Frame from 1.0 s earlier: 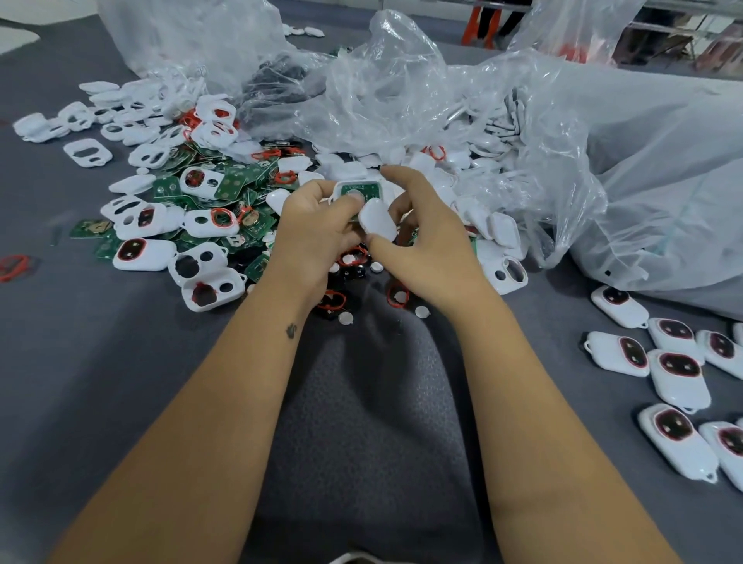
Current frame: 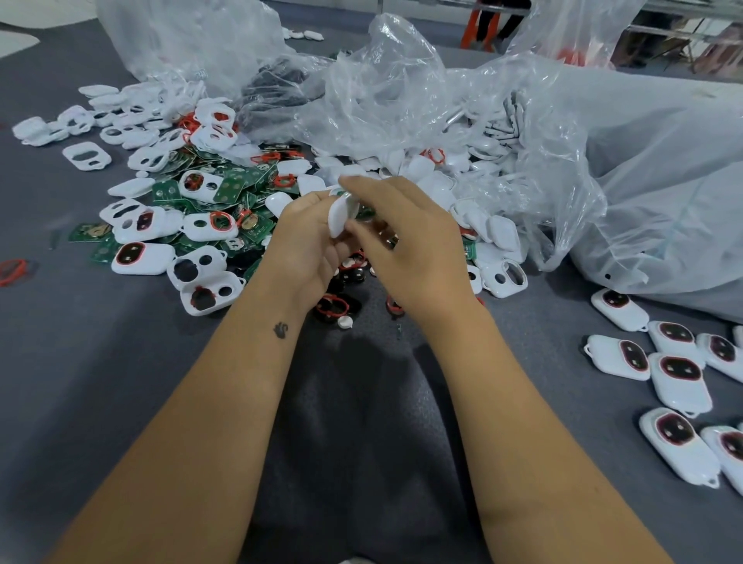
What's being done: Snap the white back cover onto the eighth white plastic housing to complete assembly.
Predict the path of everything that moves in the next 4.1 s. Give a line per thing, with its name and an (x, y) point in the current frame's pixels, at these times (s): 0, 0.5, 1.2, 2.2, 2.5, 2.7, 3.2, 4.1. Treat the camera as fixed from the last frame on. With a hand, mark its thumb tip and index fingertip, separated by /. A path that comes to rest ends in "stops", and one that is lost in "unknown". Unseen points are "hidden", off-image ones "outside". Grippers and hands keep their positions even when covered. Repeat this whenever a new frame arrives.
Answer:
white plastic housing with green circuit board: (359, 208) (358, 221) (360, 224) (370, 219) (366, 209) (373, 206) (380, 197) (431, 242)
white plastic back cover: (339, 215) (347, 226) (375, 217) (374, 215) (367, 204) (374, 200) (381, 192) (432, 242)
left hand: (356, 200)/(362, 200) (356, 224)/(366, 221) (334, 185)/(376, 205) (371, 223)/(390, 210) (363, 206)/(378, 193) (366, 206)/(381, 198) (373, 209)/(379, 185) (447, 249)/(448, 238)
right hand: (358, 217)/(346, 171) (374, 246)/(341, 195) (373, 242)/(378, 198) (373, 238)/(372, 199) (395, 197)/(387, 216) (389, 206)/(387, 210) (387, 209)/(385, 192) (472, 186)/(450, 176)

